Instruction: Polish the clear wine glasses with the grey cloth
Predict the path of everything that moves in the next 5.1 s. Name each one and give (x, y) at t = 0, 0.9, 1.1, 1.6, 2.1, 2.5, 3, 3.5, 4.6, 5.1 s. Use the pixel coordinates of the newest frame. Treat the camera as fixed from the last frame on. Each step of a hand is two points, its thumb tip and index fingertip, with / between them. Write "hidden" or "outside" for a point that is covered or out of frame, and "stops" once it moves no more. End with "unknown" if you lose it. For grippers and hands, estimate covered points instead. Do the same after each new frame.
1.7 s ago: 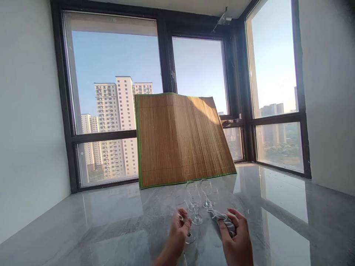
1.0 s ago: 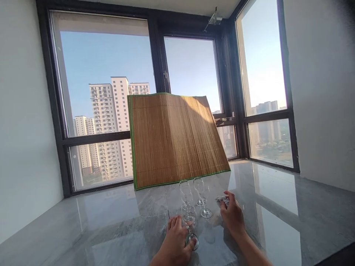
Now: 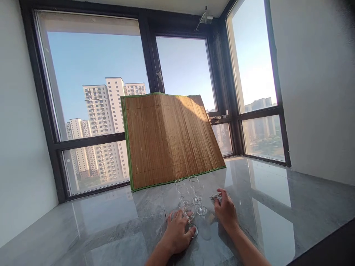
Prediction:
clear wine glass: (181, 191) (181, 191) (181, 191) (181, 191) (181, 191) (181, 191) (181, 191) (181, 192) (189, 196) (166, 197)
clear wine glass: (199, 197) (199, 197) (199, 197) (199, 197) (199, 197) (199, 197) (199, 197) (199, 197) (195, 198) (172, 200)
clear wine glass: (185, 207) (179, 209) (163, 203) (145, 201) stops
clear wine glass: (190, 216) (183, 217) (166, 213) (144, 209) stops
left hand: (195, 228)/(193, 214) (187, 228)/(188, 229) (170, 223)/(170, 229) (151, 221)/(153, 212) (146, 223)/(148, 214) (144, 225)/(142, 224) (141, 226)/(142, 229) (186, 198)/(181, 197) (199, 204)/(201, 208) (174, 207)/(176, 214)

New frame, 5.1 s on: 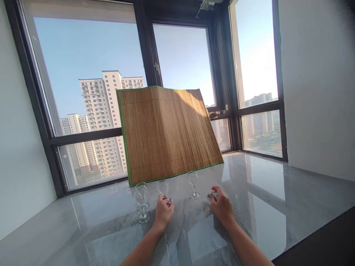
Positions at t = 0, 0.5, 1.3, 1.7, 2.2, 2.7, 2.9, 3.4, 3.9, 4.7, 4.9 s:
grey cloth: (213, 195) (213, 194) (213, 195) (209, 200) (199, 201) (200, 204) (199, 208) (183, 231) (159, 242) (160, 226) (159, 226)
clear wine glass: (163, 192) (156, 191) stops
clear wine glass: (193, 183) (193, 183) (193, 183) (193, 183) (194, 185) (193, 188) (191, 193) (173, 214) (144, 226) (147, 221) (148, 219)
clear wine glass: (169, 194) (163, 194) (160, 198) (159, 199) (159, 199) (157, 204) stops
left hand: (171, 202)/(173, 208) (162, 201)/(164, 196) (162, 207)/(160, 202) (161, 213)/(162, 203) (164, 211)/(160, 202) (162, 221)/(157, 211) (147, 228)/(150, 222) (139, 218)/(143, 219) (143, 226)/(148, 221) (147, 227)/(146, 229) (149, 226)/(147, 227)
right hand: (214, 195)/(211, 190) (214, 194)/(211, 190) (213, 195)/(211, 190) (212, 198)/(207, 191) (201, 201)/(193, 193) (201, 204)/(191, 198) (202, 209)/(189, 203) (188, 235)/(172, 230) (161, 246)/(147, 238) (160, 230)/(158, 218) (161, 234)/(158, 225)

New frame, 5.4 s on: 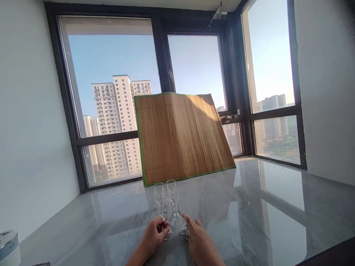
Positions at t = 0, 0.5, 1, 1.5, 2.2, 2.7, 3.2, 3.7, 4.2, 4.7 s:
grey cloth: (186, 231) (199, 219) (213, 205) (215, 203) (216, 202) (226, 205) (207, 209) (207, 202) (211, 197) (210, 199)
clear wine glass: (166, 218) (163, 220) (195, 196) (205, 210) (199, 201) (204, 204) (206, 199) (206, 193) (207, 188) (207, 188)
left hand: (168, 229)/(168, 229) (169, 227)/(167, 228) (194, 204)/(196, 200) (197, 211)/(202, 210) (195, 207)/(197, 203) (202, 211)/(204, 213) (205, 228)/(203, 199) (192, 213)/(195, 206) (178, 211)/(172, 204) (180, 208)/(179, 204)

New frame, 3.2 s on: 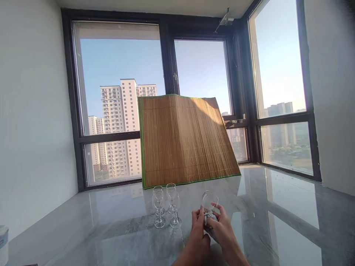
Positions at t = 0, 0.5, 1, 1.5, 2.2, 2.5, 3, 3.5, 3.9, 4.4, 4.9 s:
grey cloth: (210, 218) (210, 210) (214, 205) (213, 207) (195, 205) (195, 205) (192, 212) (200, 204) (198, 203) (201, 201) (214, 201)
clear wine glass: (209, 206) (208, 200) (209, 194) stops
clear wine glass: (175, 208) (175, 208) (174, 208) (177, 206) (185, 208) (184, 208) (180, 207) (187, 212) (183, 208) (182, 207) hidden
left hand: (207, 239)/(205, 207) (193, 221)/(196, 214) (177, 217)/(171, 209) (180, 214)/(178, 210) (184, 211)/(183, 208) (184, 210)/(184, 208) (179, 213)/(177, 203) (182, 220)/(186, 214) (181, 216)/(182, 207) (179, 215)/(181, 212) unknown
right hand: (207, 217)/(210, 204) (207, 204)/(213, 198) (212, 200)/(222, 193) (212, 205)/(219, 196) (194, 206)/(196, 194) (194, 206)/(195, 194) (191, 212)/(190, 200) (198, 203)/(199, 194) (194, 203)/(196, 195) (200, 194)/(201, 189) (213, 199)/(214, 193)

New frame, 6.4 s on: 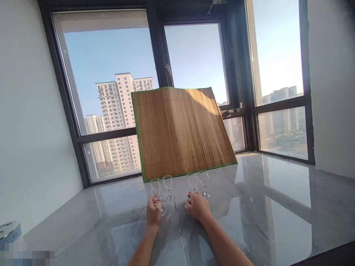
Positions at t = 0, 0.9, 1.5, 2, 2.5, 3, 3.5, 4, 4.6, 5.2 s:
grey cloth: (189, 201) (183, 199) (187, 197) (180, 205) (196, 201) (211, 196) (192, 209) (177, 207) (183, 200) (182, 198)
clear wine glass: (155, 189) (155, 189) (155, 189) (155, 189) (155, 189) (156, 191) (156, 193) (171, 206) (171, 199) (170, 199)
clear wine glass: hidden (172, 202) (177, 201) (178, 202) (194, 198) (209, 193) stops
right hand: (190, 202)/(188, 199) (182, 199)/(177, 194) (184, 194)/(184, 188) (180, 207)/(179, 195) unknown

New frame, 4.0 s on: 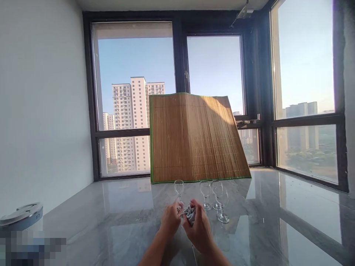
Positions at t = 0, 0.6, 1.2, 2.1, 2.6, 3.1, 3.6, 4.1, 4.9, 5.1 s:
grey cloth: (190, 214) (197, 207) (196, 205) (190, 213) (203, 209) (213, 212) (216, 218) (205, 225) (184, 207) (193, 204)
clear wine glass: (179, 193) (179, 193) (179, 193) (179, 193) (179, 193) (180, 193) (180, 195) (179, 198) (178, 208) (179, 211)
clear wine glass: (182, 211) (183, 205) (182, 204) (187, 207) (202, 201) (212, 203) stops
left hand: (181, 209)/(183, 208) (172, 206)/(178, 203) (177, 207)/(180, 208) (187, 225)/(190, 207) (175, 207)/(176, 199) (181, 213)/(184, 200) (181, 208)/(182, 205) (184, 205)/(182, 207) (175, 208)/(181, 211) (176, 207)/(183, 210)
right hand: (188, 217)/(189, 202) (197, 211)/(195, 198) (196, 201)/(199, 196) (188, 216)/(190, 201) (204, 210)/(208, 200) (214, 214)/(218, 205) (216, 217)/(220, 210) (210, 228)/(203, 215) (189, 211)/(181, 198) (196, 206)/(192, 195)

